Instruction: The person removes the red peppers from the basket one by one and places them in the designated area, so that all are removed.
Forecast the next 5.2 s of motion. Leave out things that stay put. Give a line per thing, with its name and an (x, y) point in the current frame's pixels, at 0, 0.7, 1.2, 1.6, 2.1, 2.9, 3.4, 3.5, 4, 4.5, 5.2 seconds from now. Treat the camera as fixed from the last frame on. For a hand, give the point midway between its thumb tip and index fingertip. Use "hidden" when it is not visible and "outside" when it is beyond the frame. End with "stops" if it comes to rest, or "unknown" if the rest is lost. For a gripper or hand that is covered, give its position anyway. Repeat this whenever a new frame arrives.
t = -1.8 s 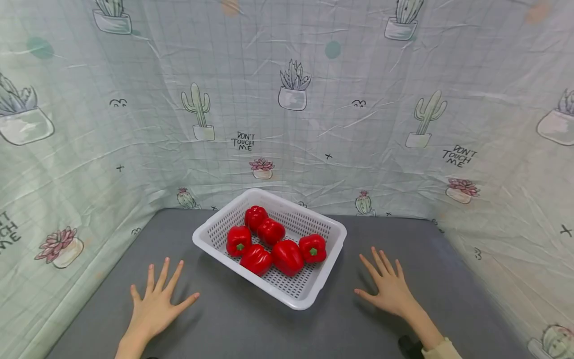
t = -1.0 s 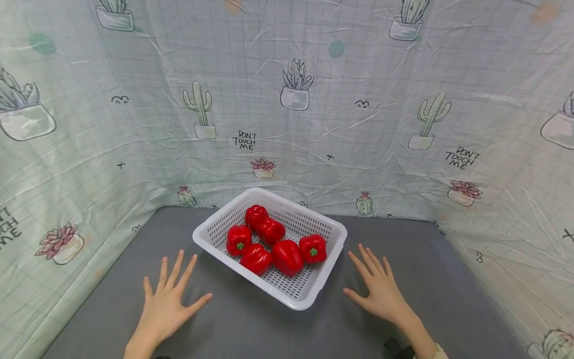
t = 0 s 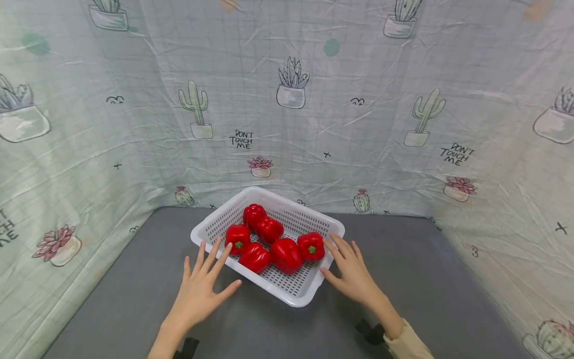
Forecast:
red bell pepper: (310, 246) (310, 246) (310, 246) (310, 246) (310, 246) (307, 246) (306, 246) (305, 246) (306, 237) stops
left hand: (234, 265) (236, 249) (222, 239) (214, 232) (212, 230) unknown
right hand: (321, 257) (316, 250) (309, 243) (306, 240) (302, 240) (300, 249) (302, 246) (301, 246) (297, 239) (299, 237) (297, 234)

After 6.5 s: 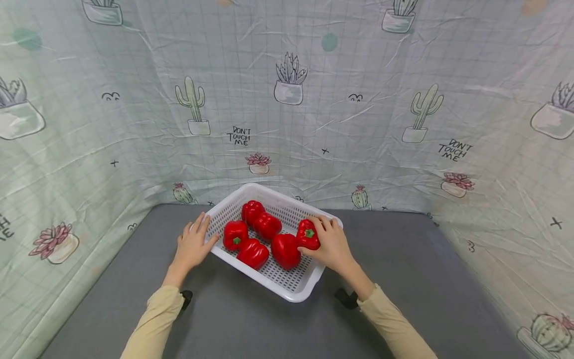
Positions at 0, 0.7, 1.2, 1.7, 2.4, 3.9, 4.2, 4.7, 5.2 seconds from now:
red bell pepper: (309, 234) (323, 233) (338, 238) (354, 243) (362, 240) (361, 225) stops
right hand: (302, 234) (317, 232) (334, 235) (349, 241) (358, 240) (356, 223) stops

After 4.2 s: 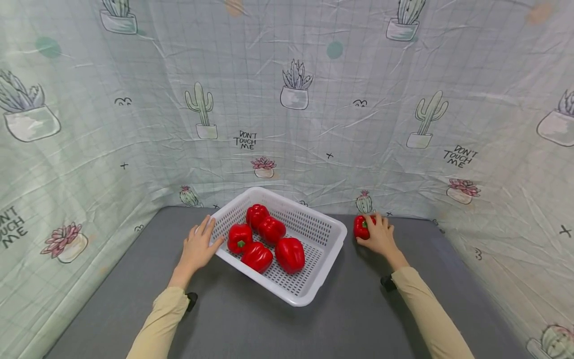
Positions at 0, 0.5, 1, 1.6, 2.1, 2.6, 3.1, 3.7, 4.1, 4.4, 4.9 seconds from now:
right hand: (359, 226) (357, 225) (357, 226) (358, 225) (357, 227) (344, 234) (332, 240) (311, 249) (302, 249) (292, 249) (283, 245)

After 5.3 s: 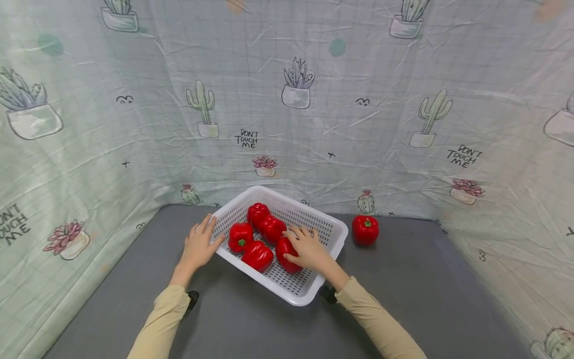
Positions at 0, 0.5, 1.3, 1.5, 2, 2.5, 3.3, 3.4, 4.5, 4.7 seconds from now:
large red bell pepper: (290, 254) (290, 253) (291, 254) (291, 253) (290, 253) (291, 257) (291, 251) (292, 251) (308, 245) (315, 245)
right hand: (282, 246) (282, 249) (283, 251) (284, 252) (285, 254) (282, 258) (283, 253) (283, 253) (301, 249) (308, 249)

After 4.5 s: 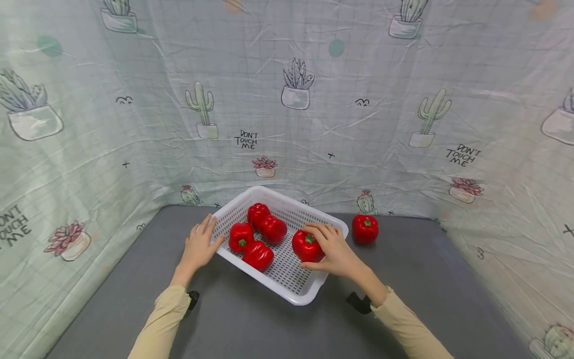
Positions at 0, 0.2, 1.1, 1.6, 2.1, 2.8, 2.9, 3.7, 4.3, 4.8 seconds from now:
large red bell pepper: (308, 245) (315, 245) (345, 246) (367, 244) (384, 238) (394, 229) (395, 229) (394, 226) (391, 228) (389, 231)
right hand: (300, 249) (307, 249) (342, 249) (361, 243) (380, 235) (390, 224) (391, 223) (388, 221) (385, 224) (382, 229)

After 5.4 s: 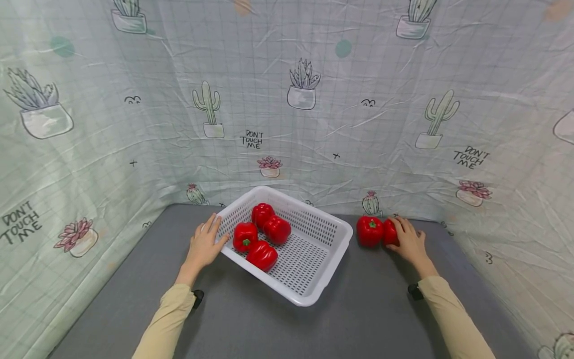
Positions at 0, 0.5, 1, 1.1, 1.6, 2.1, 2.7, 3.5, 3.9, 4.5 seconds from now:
right hand: (388, 233) (388, 232) (388, 233) (388, 233) (385, 230) (377, 223) (356, 217) (311, 204) (293, 196) (273, 202)

